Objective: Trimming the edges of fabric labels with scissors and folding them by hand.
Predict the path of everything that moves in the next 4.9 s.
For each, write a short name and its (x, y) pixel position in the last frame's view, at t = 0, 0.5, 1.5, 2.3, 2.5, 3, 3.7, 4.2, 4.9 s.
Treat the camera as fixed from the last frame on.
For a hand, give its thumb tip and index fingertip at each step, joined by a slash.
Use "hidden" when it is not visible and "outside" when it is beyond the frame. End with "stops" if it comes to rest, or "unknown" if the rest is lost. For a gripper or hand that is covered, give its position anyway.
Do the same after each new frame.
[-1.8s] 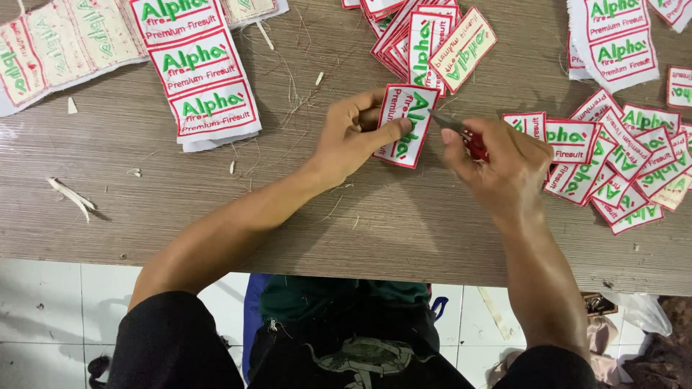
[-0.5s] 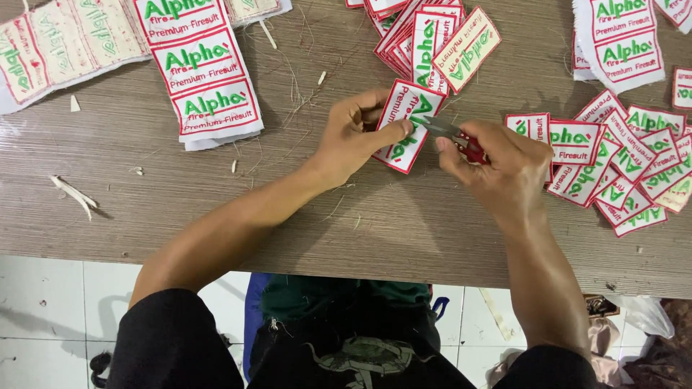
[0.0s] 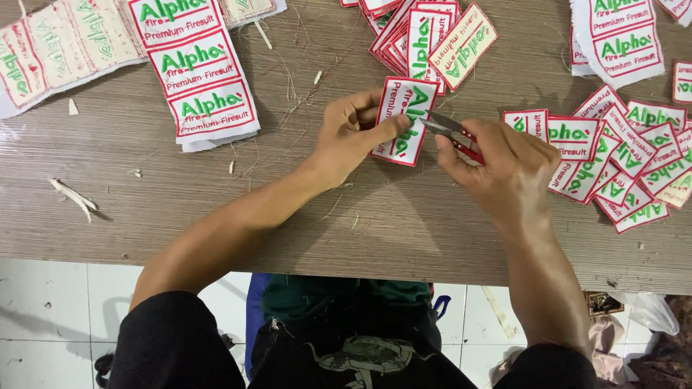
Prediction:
red-handled thread snips: (454, 132) (452, 131) (450, 136) (449, 130) (448, 129) (450, 135) (450, 136) (486, 123) (460, 131)
red-bordered Alpha fabric label: (404, 121) (406, 121) (408, 124) (410, 125) (407, 121) (410, 133) (413, 130) (434, 140) (417, 148)
left hand: (412, 121)/(410, 101) (407, 122)/(406, 103) (410, 122)/(404, 100) (410, 124)/(409, 97) (411, 125)/(409, 96) (409, 139)/(412, 102) (412, 133)/(411, 95) (419, 166)/(426, 164) (388, 88)/(392, 108)
right hand: (442, 131)/(465, 130) (438, 134)/(459, 130) (434, 135)/(453, 138) (430, 136)/(456, 129) (430, 132)/(456, 126) (438, 141)/(457, 136) (436, 140)/(456, 141) (459, 114)/(462, 133) (435, 124)/(442, 146)

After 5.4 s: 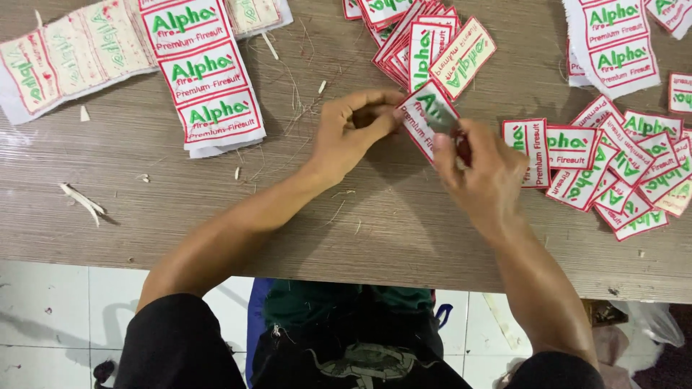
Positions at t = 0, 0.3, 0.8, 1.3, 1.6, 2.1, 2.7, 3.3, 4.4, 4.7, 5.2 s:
red-handled thread snips: (454, 132) (451, 131) (442, 137) (469, 124) (465, 127) (471, 117) (454, 130) (449, 137) (454, 135) (452, 134) (450, 140)
red-bordered Alpha fabric label: (434, 122) (440, 121) (436, 126) (443, 131) (432, 127) (436, 112) (432, 113) (423, 129) (420, 127) stops
left hand: (408, 114)/(408, 93) (414, 123)/(412, 87) (411, 127)/(409, 92) (414, 130)/(411, 93) (411, 133)/(413, 98) (410, 128)/(414, 114) (409, 127)/(411, 115) (407, 130)/(411, 120) (409, 129)/(414, 116) (410, 127)/(414, 115) (412, 130)/(414, 120)
right hand: (444, 134)/(458, 130) (440, 128)/(454, 128) (430, 136)/(443, 142) (458, 128)/(464, 130) (442, 121)/(443, 147) (444, 119)/(444, 147) (434, 131)/(458, 123) (430, 133)/(449, 129) (438, 134)/(461, 134) (437, 134)/(461, 132) (430, 139)/(450, 141)

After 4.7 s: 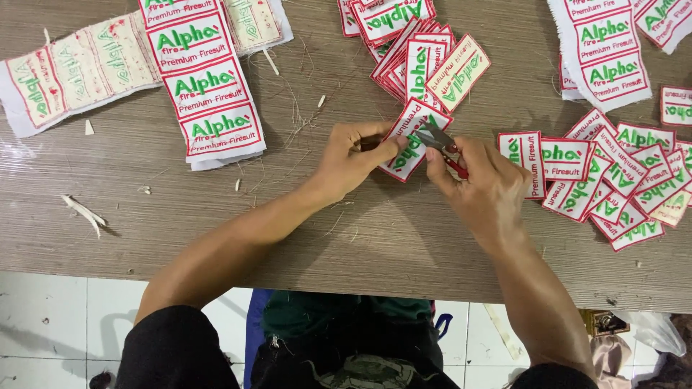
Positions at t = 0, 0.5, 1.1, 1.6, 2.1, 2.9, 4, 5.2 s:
red-handled thread snips: (448, 147) (446, 152) (445, 153) (457, 143) (512, 123) (510, 136) (454, 145) (470, 145)
red-bordered Alpha fabric label: (414, 139) (411, 143) (410, 146) (423, 148) (463, 122) (482, 170) (497, 171) (497, 171)
red-bordered Alpha fabric label: (425, 73) (425, 73) (425, 73) (425, 73) (425, 73) (425, 73) (413, 168) (404, 157)
left hand: (406, 140)/(410, 128) (408, 143)/(410, 134) (405, 144)/(406, 133) (422, 163)/(422, 139) (413, 187)/(420, 189) (403, 142)/(401, 155) (393, 178)/(399, 170) (390, 163)/(390, 163)
right hand: (433, 147)/(456, 145) (426, 151)/(446, 154) (427, 149)/(442, 161) (439, 140)/(443, 152) (488, 110)/(489, 146) (476, 143)/(495, 165) (405, 158)/(436, 114) (443, 134)/(443, 140)

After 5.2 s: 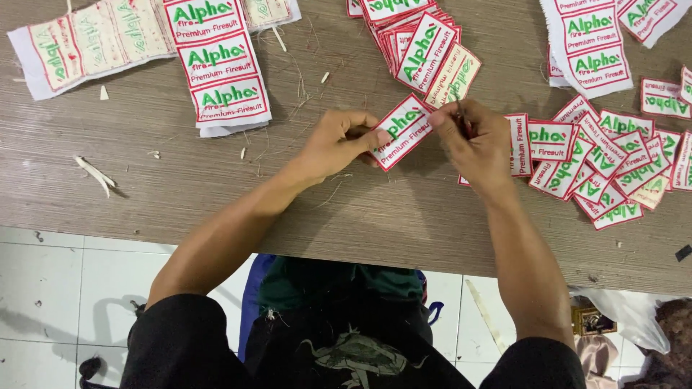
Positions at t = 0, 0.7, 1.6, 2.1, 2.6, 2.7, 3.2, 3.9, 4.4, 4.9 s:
red-handled thread snips: (463, 121) (459, 126) (440, 131) (437, 133) (446, 134) (457, 138) (459, 133) (422, 138) (437, 137) (428, 140)
red-bordered Alpha fabric label: (401, 132) (398, 145) (381, 140) (385, 127) (383, 125) (384, 125) (389, 145) (386, 151) (389, 156) (385, 146)
left hand: (389, 134)/(388, 135) (401, 145)/(397, 137) (383, 122)/(377, 124) (379, 125)/(385, 123) (373, 128)/(382, 128) (375, 127)/(384, 126) (379, 118)/(387, 115) (383, 127)/(392, 129) (381, 128)/(390, 131) (387, 136)/(393, 125)
right hand: (438, 110)/(438, 116) (434, 114)/(434, 121) (423, 127)/(439, 125) (424, 127)/(433, 129) (435, 127)/(440, 127) (423, 137)/(443, 122) (445, 136)/(445, 130) (404, 140)/(424, 135) (420, 135)/(423, 134) (412, 141)/(432, 133)

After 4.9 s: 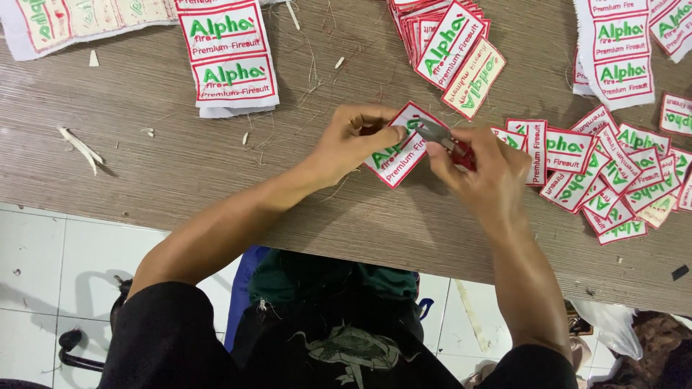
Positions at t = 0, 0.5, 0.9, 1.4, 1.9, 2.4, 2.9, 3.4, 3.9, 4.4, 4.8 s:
red-handled thread snips: (450, 143) (454, 141) (457, 147) (459, 110) (459, 104) (474, 102) (482, 104) (482, 114) (480, 117) (467, 114) (460, 116)
red-bordered Alpha fabric label: (403, 145) (403, 145) (396, 150) (407, 105) (414, 93) (424, 87) (419, 93) (418, 93) (423, 92) (414, 91) (417, 91)
left hand: (407, 135)/(415, 123) (408, 135)/(415, 125) (411, 141)/(417, 126) (419, 130)/(415, 110) (447, 107)/(433, 95) (463, 89)/(444, 103) (439, 101)/(432, 106) (438, 99)/(433, 101) (443, 104)/(432, 98) (410, 104)/(396, 113) (413, 101)/(404, 112)
right hand: (432, 142)/(455, 135) (437, 138)/(461, 134) (430, 141)/(438, 140) (436, 108)/(432, 122) (442, 100)/(431, 119) (483, 104)/(465, 106) (464, 100)/(485, 92) (461, 110)/(482, 105) (463, 110)/(477, 116) (451, 115)/(474, 112) (444, 115)/(470, 113)

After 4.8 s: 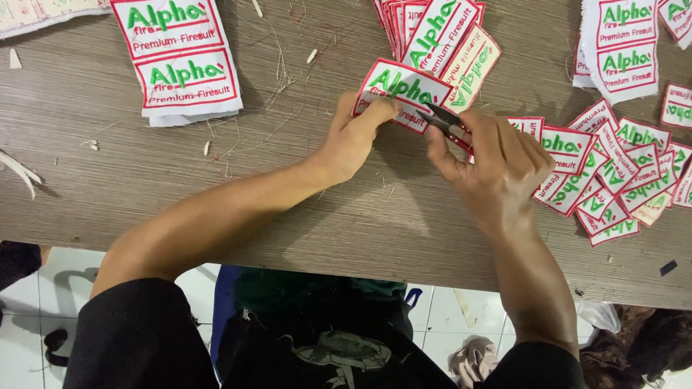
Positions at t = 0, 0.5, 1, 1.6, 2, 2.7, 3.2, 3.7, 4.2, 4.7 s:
red-handled thread snips: (451, 125) (456, 125) (460, 156) (466, 123) (466, 127) (466, 126) (479, 129) (472, 124) (469, 127) (465, 127)
red-bordered Alpha fabric label: (402, 96) (405, 96) (411, 104) (414, 95) (423, 88) (420, 80) (416, 81) (425, 80) (424, 83) (423, 102)
left hand: (398, 107)/(388, 121) (415, 99)/(407, 116) (414, 110)/(419, 123) (421, 114)/(424, 105) (424, 113)/(424, 93) (426, 105)/(413, 76) (422, 103)/(412, 79) (426, 110)/(427, 97) (429, 111)/(429, 100) (401, 74)/(413, 75)
right hand: (434, 124)/(463, 121) (438, 122)/(468, 122) (431, 161)/(464, 142) (449, 121)/(471, 119) (447, 118)/(470, 123) (445, 121)/(477, 120) (454, 128)/(480, 125) (452, 120)/(485, 122) (451, 122)/(472, 129) (441, 121)/(448, 132)

